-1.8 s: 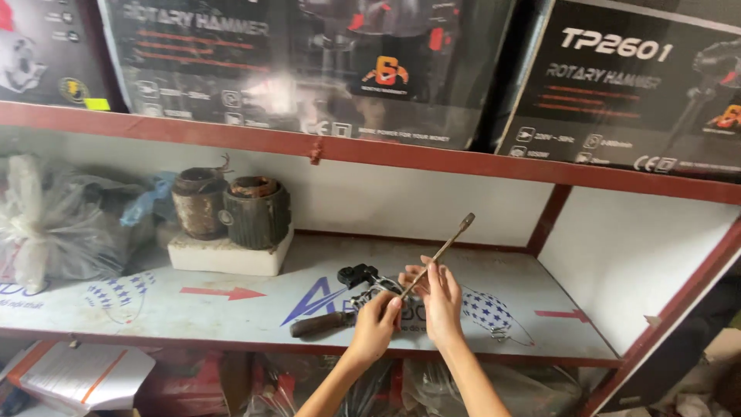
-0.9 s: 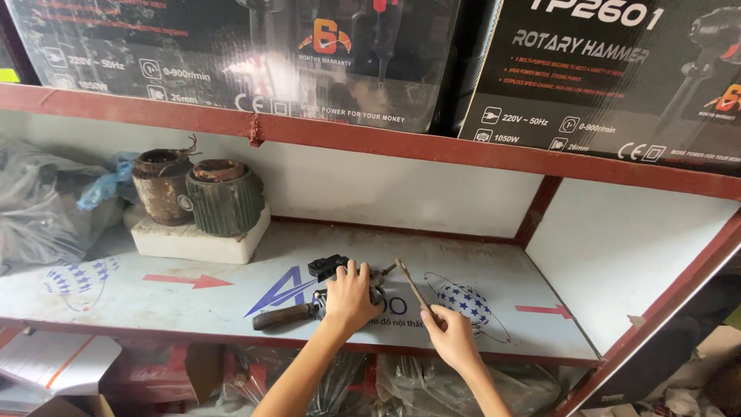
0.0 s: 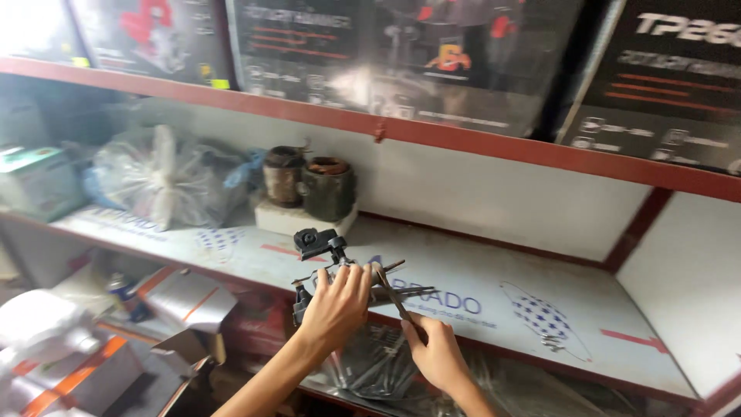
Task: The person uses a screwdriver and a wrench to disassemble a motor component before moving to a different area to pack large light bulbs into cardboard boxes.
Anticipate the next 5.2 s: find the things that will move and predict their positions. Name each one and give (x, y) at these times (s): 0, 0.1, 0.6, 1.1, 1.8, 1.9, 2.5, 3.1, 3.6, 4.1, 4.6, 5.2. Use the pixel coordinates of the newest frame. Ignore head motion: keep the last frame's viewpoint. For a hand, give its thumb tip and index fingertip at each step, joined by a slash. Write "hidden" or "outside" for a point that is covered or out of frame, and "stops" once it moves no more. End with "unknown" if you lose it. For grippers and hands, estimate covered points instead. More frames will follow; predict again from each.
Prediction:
metal electric motor with shaft and black gearbox: (342, 278) (322, 292) (312, 355) (258, 299) (295, 352) (285, 330) (265, 294) (309, 358) (258, 295) (289, 333) (304, 326) (452, 283)
rusty open-ended wrench: (403, 313) (389, 324) (358, 342) (332, 328) (343, 334) (350, 333) (338, 323) (346, 331) (331, 314) (342, 315) (378, 333) (518, 336)
left hand: (360, 298)/(365, 259) (351, 323)/(340, 266) (306, 355)/(332, 328) (281, 330)/(281, 278) (284, 348)/(315, 327) (287, 342)/(301, 305) (284, 323)/(290, 284) (293, 352)/(326, 331) (278, 319)/(260, 279) (273, 325)/(296, 298) (314, 350)/(327, 300) (477, 312)/(481, 267)
right hand: (404, 322)/(405, 316) (386, 328)/(387, 318) (352, 341)/(350, 331) (333, 335)/(340, 342) (339, 332)/(340, 324) (344, 330)/(350, 327) (342, 329)/(348, 342) (343, 325)/(347, 323) (330, 321)/(347, 331) (339, 318)/(346, 317) (374, 339)/(383, 339) (513, 313)/(497, 327)

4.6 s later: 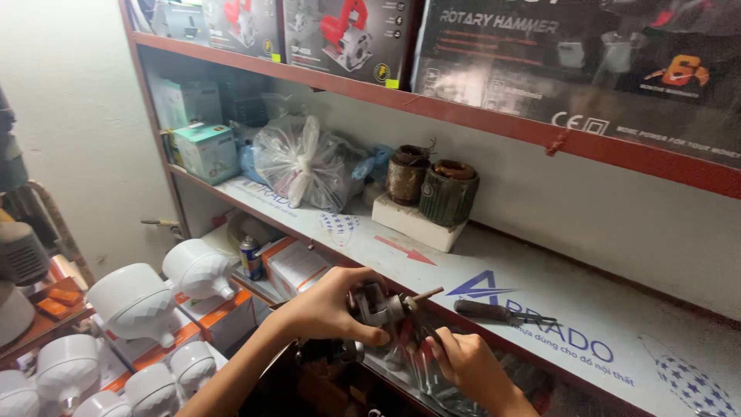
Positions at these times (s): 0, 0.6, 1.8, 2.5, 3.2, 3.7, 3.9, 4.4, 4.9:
metal electric motor with shaft and black gearbox: (365, 315) (513, 298) (550, 309) (601, 347) stops
rusty open-ended wrench: (433, 336) (589, 366) (609, 357) (564, 350) (467, 342) (389, 365) (339, 404) outside hidden
screwdriver with dark brown handle: (499, 315) (499, 315) (499, 315) (550, 283) (452, 335) (391, 392) outside outside hidden
left hand: (378, 339)/(392, 293) (546, 332)/(554, 284) (610, 321)/(608, 297) (495, 316)/(496, 303) (425, 355)/(428, 347) (392, 401)/(383, 399) outside outside unknown
right hand: (429, 341)/(438, 343) (585, 340)/(563, 353) (611, 346)/(606, 345) (557, 315)/(546, 310) (469, 330)/(450, 332) (396, 356)/(379, 360) (347, 391)/(322, 392) outside unknown

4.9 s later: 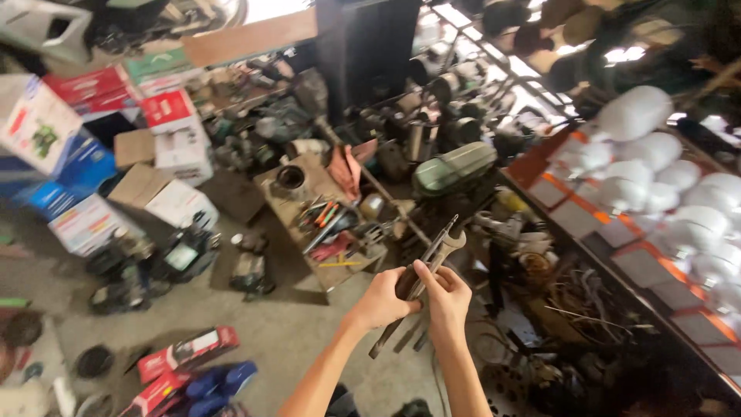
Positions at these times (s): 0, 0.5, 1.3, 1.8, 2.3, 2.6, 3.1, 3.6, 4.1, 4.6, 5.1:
rusty open-ended wrench: (419, 290) (333, 219) hidden hidden hidden hidden hidden hidden hidden hidden hidden
screwdriver with dark brown handle: (415, 273) (315, 225) (323, 217) (328, 218) hidden hidden hidden hidden hidden hidden hidden
left hand: (419, 305)/(415, 284) (312, 245)/(306, 238) (323, 227)/(318, 223) (324, 228)/(319, 224) (312, 219)/(311, 214) (321, 209)/(322, 197) (444, 221)/(457, 192) outside unknown
right hand: (420, 266)/(422, 265) (325, 216)/(331, 229) (326, 227)/(326, 229) (328, 223)/(330, 224) (330, 232)/(335, 226) (356, 239)/(363, 226) (484, 259)/(506, 238) outside unknown

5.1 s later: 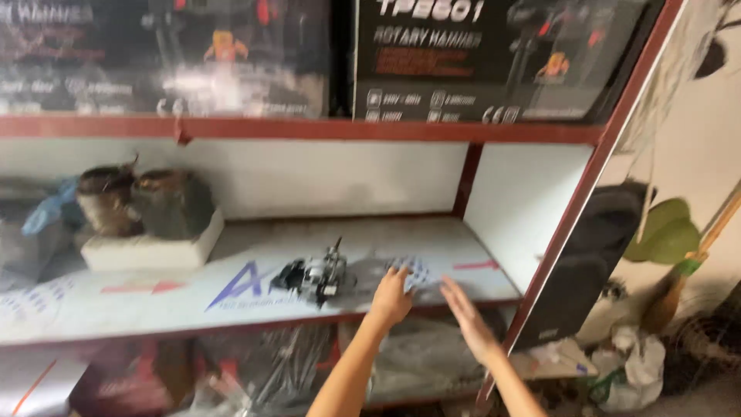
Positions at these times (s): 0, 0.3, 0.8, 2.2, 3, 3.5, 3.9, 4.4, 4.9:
metal electric motor with shaft and black gearbox: (315, 276) (315, 276) (315, 276) (315, 276) (315, 276) (355, 278) (427, 262) (620, 399) outside
bunch of small metal screws: (416, 298) (416, 298) hidden (481, 313) (421, 306) (427, 316) (481, 343) outside outside
left hand: (413, 297)/(410, 277) (428, 295)/(413, 275) (432, 286)/(431, 274) (436, 288)/(433, 287) (405, 259)/(396, 257) (384, 293)/(357, 258) (445, 296)/(429, 241) outside/(632, 381) outside
right hand: (454, 295)/(445, 278) (457, 267)/(448, 266) (477, 259)/(462, 264) (496, 286)/(473, 283) (438, 285)/(421, 285) (435, 289)/(430, 298) (484, 306)/(477, 320) outside outside

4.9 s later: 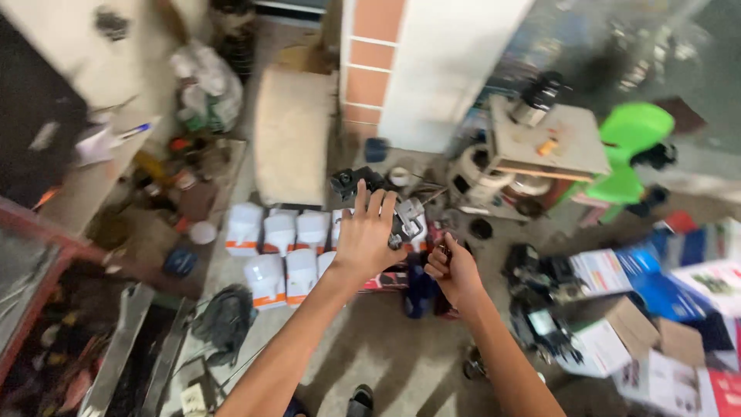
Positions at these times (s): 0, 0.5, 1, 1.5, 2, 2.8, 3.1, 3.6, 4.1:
metal electric motor with shaft and black gearbox: (384, 212) (500, 189) (587, 176) (646, 168) (643, 147) (637, 108) (628, 94) (604, 97) (579, 114)
bunch of small metal screws: (445, 250) (551, 246) (620, 242) (674, 235) (697, 214) (669, 157) (656, 141) (612, 136) (592, 145)
left hand: (400, 252)/(390, 196) (504, 227)/(513, 175) (587, 202)/(606, 160) (646, 195)/(658, 155) (649, 170)/(655, 134) (647, 124)/(645, 95) (637, 108)/(637, 81) (612, 107)/(610, 85) (586, 127)/(587, 107)
right hand: (449, 234)/(441, 246) (561, 232)/(550, 241) (630, 232)/(616, 228) (681, 223)/(662, 221) (707, 203)/(684, 201) (678, 143)/(655, 149) (665, 130)/(646, 134) (617, 127)/(608, 132) (595, 137)/(587, 141)

